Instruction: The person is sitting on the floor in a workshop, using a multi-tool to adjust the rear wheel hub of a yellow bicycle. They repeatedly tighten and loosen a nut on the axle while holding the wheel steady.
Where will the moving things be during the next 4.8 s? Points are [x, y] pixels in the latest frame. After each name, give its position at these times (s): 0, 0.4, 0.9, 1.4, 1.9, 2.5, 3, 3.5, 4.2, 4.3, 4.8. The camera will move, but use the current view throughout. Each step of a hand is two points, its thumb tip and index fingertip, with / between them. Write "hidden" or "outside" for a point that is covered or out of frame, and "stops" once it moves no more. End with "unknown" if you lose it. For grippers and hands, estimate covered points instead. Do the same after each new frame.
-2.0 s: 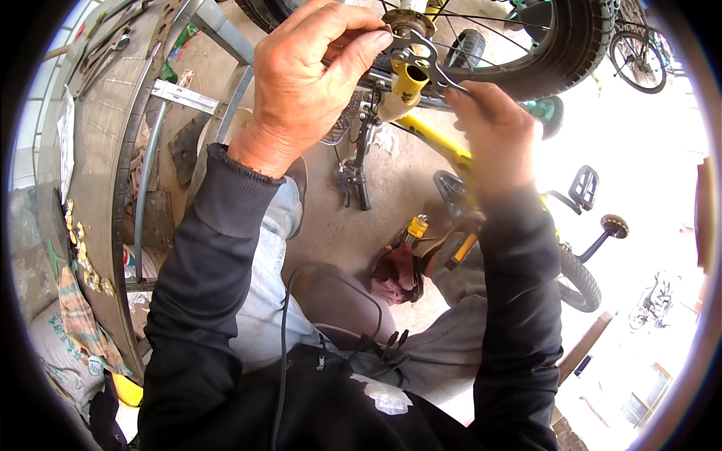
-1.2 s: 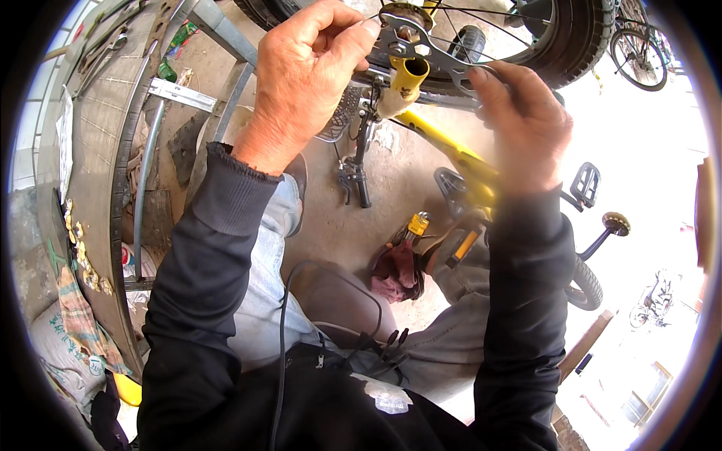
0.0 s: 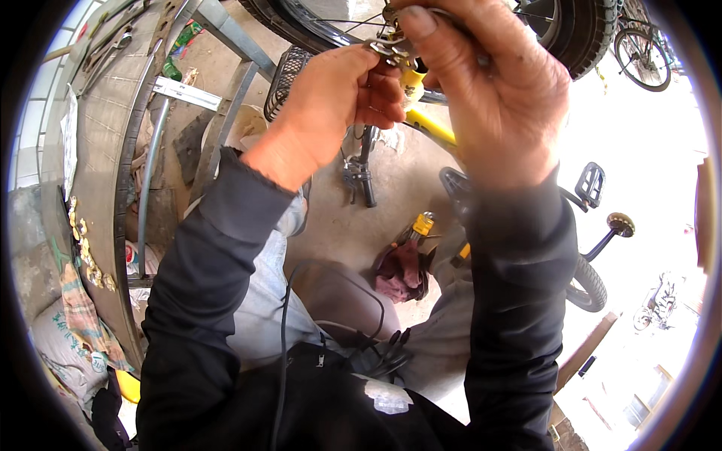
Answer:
flat silver multi-hole wrench: [404, 43] [431, 61] [435, 62] [431, 61] [432, 61] [423, 50] [417, 75] [411, 97] [420, 118] [421, 134] [461, 130]
left hand: [369, 47]/[394, 74] [364, 32]/[374, 50] [375, 28]/[376, 33] [384, 35]/[379, 29] [385, 26]/[379, 27] [364, 23]/[380, 48] [388, 75]/[389, 90] [359, 61]/[376, 96] [370, 57]/[369, 57] [378, 65]/[372, 47] [410, 97]/[403, 53]
right hand: [417, 31]/[418, 5] [471, 92]/[479, 79] [454, 90]/[459, 80] [445, 85]/[454, 86] [450, 89]/[463, 92] [451, 66]/[471, 47] [386, 73]/[376, 34] [435, 123]/[444, 85] [442, 146]/[448, 134] [446, 153]/[452, 145] [492, 155]/[502, 153]

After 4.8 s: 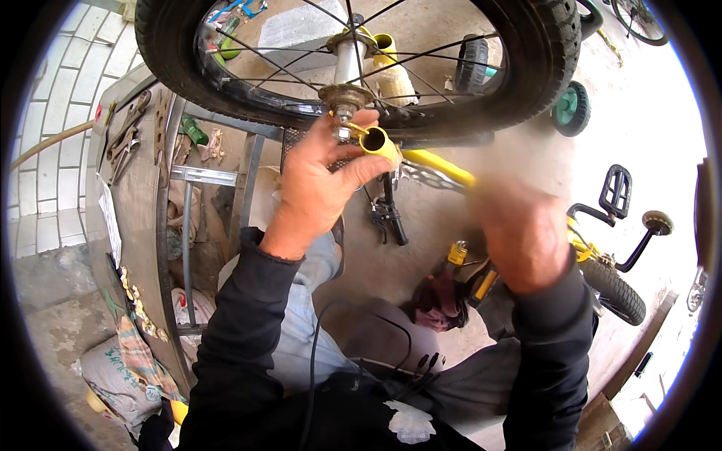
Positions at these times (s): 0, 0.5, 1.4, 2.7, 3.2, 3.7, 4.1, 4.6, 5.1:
flat silver multi-hole wrench: [442, 184] [573, 103] hidden hidden hidden hidden hidden hidden hidden
spoked bicycle wheel with black tire: [349, 65] [347, 66] [355, 60] [373, 54] [369, 53] [368, 52] [365, 53] stops
left hand: [383, 163]/[370, 116] [392, 164]/[375, 118] [400, 154]/[387, 129] [367, 132]/[349, 142] [337, 125]/[363, 151] [354, 135]/[351, 142] [356, 137]/[347, 138] [353, 134]/[348, 136] [352, 131]/[348, 132]
right hand: [479, 203]/[489, 199] [581, 104]/[566, 105] [559, 67]/[539, 47] [551, 68]/[539, 62] stops

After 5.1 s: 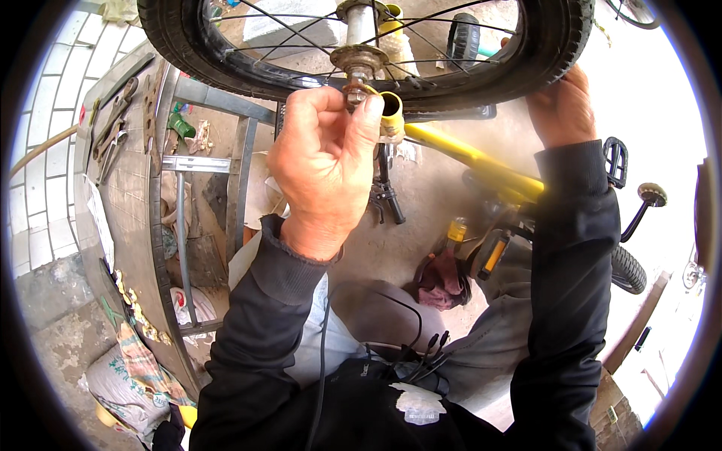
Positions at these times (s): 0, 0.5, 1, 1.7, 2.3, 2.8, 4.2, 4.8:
right hand: [550, 41]/[536, 34] [550, 42]/[536, 35] [552, 48]/[532, 35] [548, 56]/[536, 46] [546, 56]/[531, 43] stops

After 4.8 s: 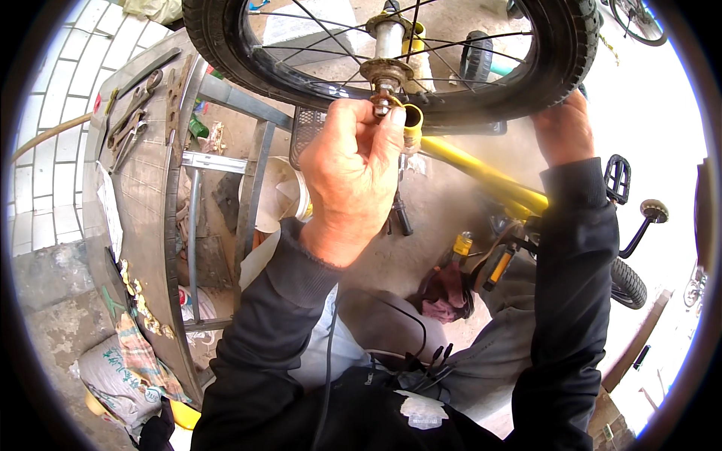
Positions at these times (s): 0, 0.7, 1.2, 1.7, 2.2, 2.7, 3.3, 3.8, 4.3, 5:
flat silver multi-hole wrench: hidden hidden hidden [602, 114] [530, 249] [462, 243] [400, 234] [338, 226] [344, 215] [277, 137]
maroon cloth rag: [446, 294] [446, 294] [446, 294] [446, 294] [446, 294] [446, 294] [446, 294] [440, 289] [435, 295] [395, 246]
left hand: [399, 112]/[386, 115] [397, 113]/[386, 113] [359, 103]/[379, 122] [283, 95]/[308, 98] [379, 205]/[406, 207] [437, 246]/[452, 241] [406, 212]/[432, 229] [305, 149]/[359, 175] [316, 144]/[370, 171] [269, 110]/[303, 112]
right hand: [553, 71]/[540, 64] [552, 73]/[543, 68] [556, 74]/[542, 66] [602, 103]/[590, 103] [541, 258]/[530, 256] [470, 250]/[454, 244] [423, 265]/[411, 264] [442, 289]/[459, 277] [440, 286]/[441, 283] [464, 236]/[468, 212]

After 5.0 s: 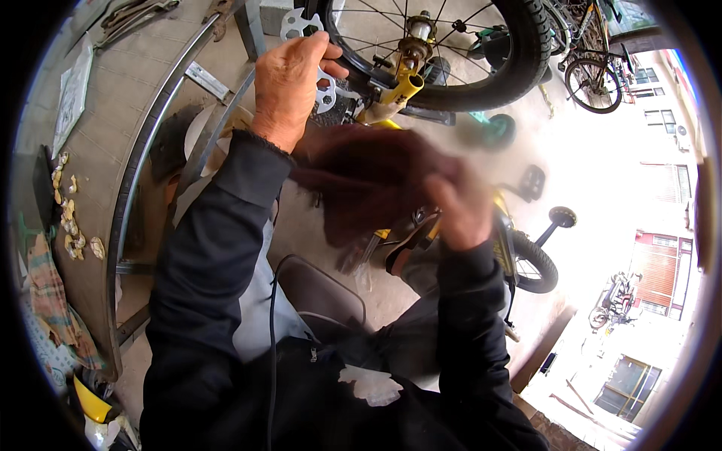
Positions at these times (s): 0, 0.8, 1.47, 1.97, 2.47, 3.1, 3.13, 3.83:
flat silver multi-hole wrench: [308, 60] [329, 52] [337, 56] [340, 55] [342, 56] [340, 54] [340, 53] [323, 43]
maroon cloth rag: [370, 178] [382, 117] [390, 124] [395, 110] [395, 112] [397, 128] [398, 129] [391, 142]
left hand: [321, 35]/[335, 51] [347, 31]/[354, 48] [355, 36]/[363, 53] [359, 37]/[362, 55] [363, 35]/[365, 55] [361, 35]/[363, 54] [360, 35]/[363, 54] [343, 28]/[349, 42]
right hand: [431, 175]/[433, 161] [427, 90]/[436, 75] [437, 101]/[449, 81] [432, 69]/[426, 49] [430, 70]/[426, 51] [453, 100]/[450, 79] [456, 104]/[454, 82] [447, 119]/[447, 103]

